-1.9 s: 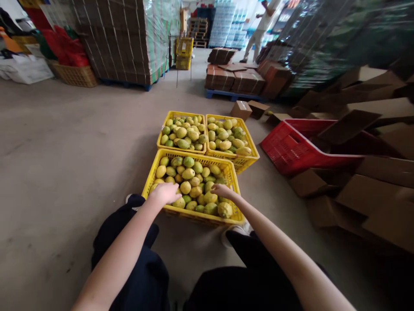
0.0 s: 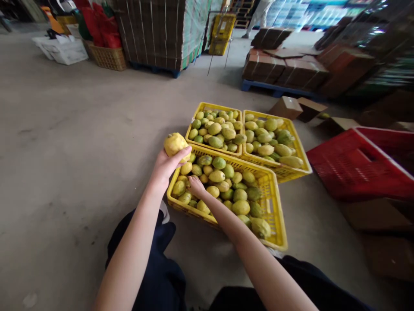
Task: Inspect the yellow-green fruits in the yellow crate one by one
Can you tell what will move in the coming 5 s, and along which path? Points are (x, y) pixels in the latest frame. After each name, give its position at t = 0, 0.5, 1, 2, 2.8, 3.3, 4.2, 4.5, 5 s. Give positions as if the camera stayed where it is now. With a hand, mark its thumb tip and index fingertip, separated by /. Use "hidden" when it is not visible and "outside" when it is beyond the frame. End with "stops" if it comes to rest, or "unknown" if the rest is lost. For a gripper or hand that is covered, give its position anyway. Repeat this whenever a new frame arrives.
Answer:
smooth oval yellow fruit: (175, 145) (168, 145) (185, 145) (235, 179) (260, 185) (253, 184) (242, 179) (232, 176) (231, 178)
ridged yellow-green fruit: hidden hidden (195, 191) (298, 210) (286, 199) (283, 196) (279, 195) (264, 188) (261, 193)
left hand: (190, 147)/(183, 144) (183, 145)/(176, 143) (201, 147)/(193, 144) (253, 184)/(234, 172) (254, 163)/(272, 168) (242, 163)/(255, 162) (233, 167)/(244, 161) (225, 171)/(232, 165) (223, 171)/(231, 166)
right hand: (186, 187)/(185, 183) (187, 187)/(183, 180) (203, 181)/(205, 180) (322, 194)/(299, 193) (304, 191)/(287, 184) (305, 187)/(284, 179) (296, 186)/(275, 179) (282, 186)/(266, 177) (273, 187)/(260, 182)

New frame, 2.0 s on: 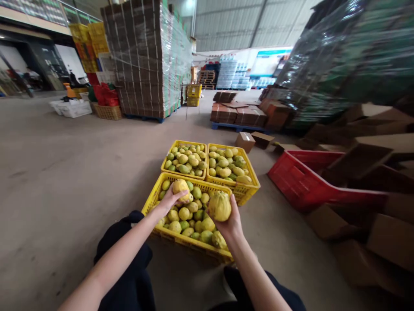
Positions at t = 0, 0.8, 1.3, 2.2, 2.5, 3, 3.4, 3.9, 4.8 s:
smooth oval yellow fruit: (181, 190) (193, 191) (188, 190) (187, 190) (185, 191) (185, 193) (185, 192) (186, 189) (178, 189)
ridged yellow-green fruit: (219, 206) (210, 199) (208, 197) (208, 198) (205, 197) (207, 202) (206, 204) (206, 201) (204, 201)
left hand: (189, 190)/(183, 186) (187, 176)/(199, 179) (182, 177)/(187, 175) (181, 182)/(186, 177) (180, 187)/(186, 182) (178, 187)/(185, 184) (178, 186)/(183, 184) (179, 181)/(184, 177) (175, 184)/(182, 179)
right hand: (227, 193)/(220, 195) (215, 191)/(212, 189) (216, 188)/(209, 186) (217, 190)/(205, 187) (214, 193)/(206, 188) (214, 197)/(205, 194) (213, 199)/(204, 196) (212, 194)/(204, 192) (210, 193)/(204, 192)

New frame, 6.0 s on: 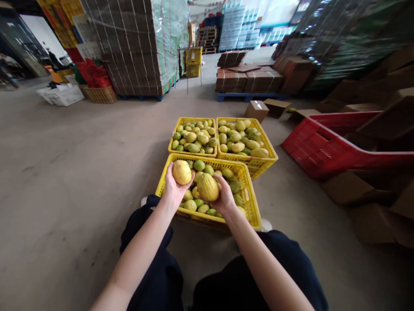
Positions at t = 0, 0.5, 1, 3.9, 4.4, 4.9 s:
smooth oval yellow fruit: (182, 172) (185, 179) (191, 187) (179, 140) stops
ridged yellow-green fruit: (207, 187) (211, 187) (217, 191) (265, 195) (252, 222) hidden
left hand: (172, 162)/(179, 162) (181, 165)/(187, 164) (191, 169)/(198, 171) unknown
right hand: (212, 175)/(205, 176) (214, 172)/(205, 176) (218, 173)/(210, 178) (269, 187)/(265, 186) (251, 212)/(244, 213) unknown

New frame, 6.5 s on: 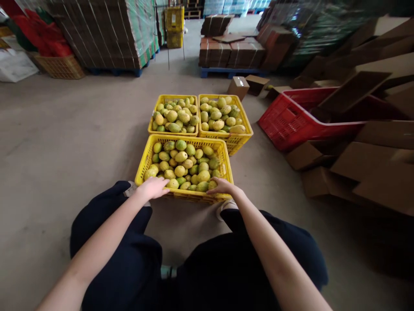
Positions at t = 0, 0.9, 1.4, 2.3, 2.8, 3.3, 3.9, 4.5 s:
bumpy ribbed yellow fruit: hidden (173, 158) (131, 149) (144, 150) (165, 154) (175, 155) (171, 154) (168, 155)
plump pale yellow fruit: (181, 156) (181, 156) (181, 156) (182, 152) (203, 157) (195, 154) (192, 145) (189, 154)
left hand: (169, 190)/(169, 182) (169, 144)/(181, 149) (122, 139)/(132, 132) (136, 138)/(146, 133) (159, 141)/(169, 136) (170, 141)/(175, 140) (163, 143)/(170, 137) (162, 142)/(172, 140)

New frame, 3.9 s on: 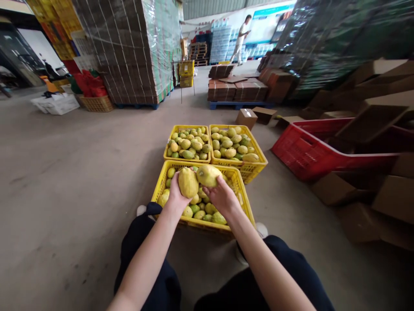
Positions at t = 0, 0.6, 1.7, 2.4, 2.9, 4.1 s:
bumpy ribbed yellow fruit: (188, 182) (185, 183) (195, 189) (197, 192) (219, 188) (218, 188)
plump pale yellow fruit: (208, 175) (206, 184) hidden (195, 174) (185, 181) (190, 183)
left hand: (180, 171)/(187, 167) (180, 171)/(189, 169) (187, 175)/(195, 171) (188, 172)/(192, 165) (178, 170)/(184, 162) (183, 172)/(188, 167)

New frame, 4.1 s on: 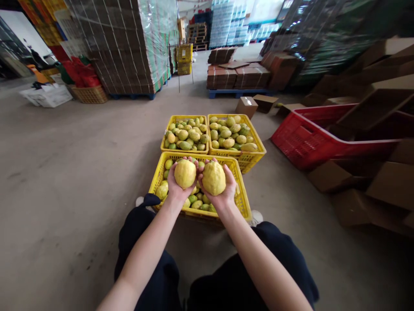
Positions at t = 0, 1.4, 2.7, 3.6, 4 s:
bumpy ribbed yellow fruit: (213, 178) (219, 200) (208, 179) (199, 142) (199, 143)
plump pale yellow fruit: (185, 174) (182, 194) (178, 172) (160, 172) (157, 172)
left hand: (178, 163)/(184, 158) (175, 165)/(176, 184) (172, 166)/(180, 157) (153, 165)/(158, 161) (151, 166)/(155, 161)
right hand: (223, 163)/(215, 162) (227, 187)/(212, 184) (212, 169)/(205, 164) (198, 142)/(201, 141) unknown

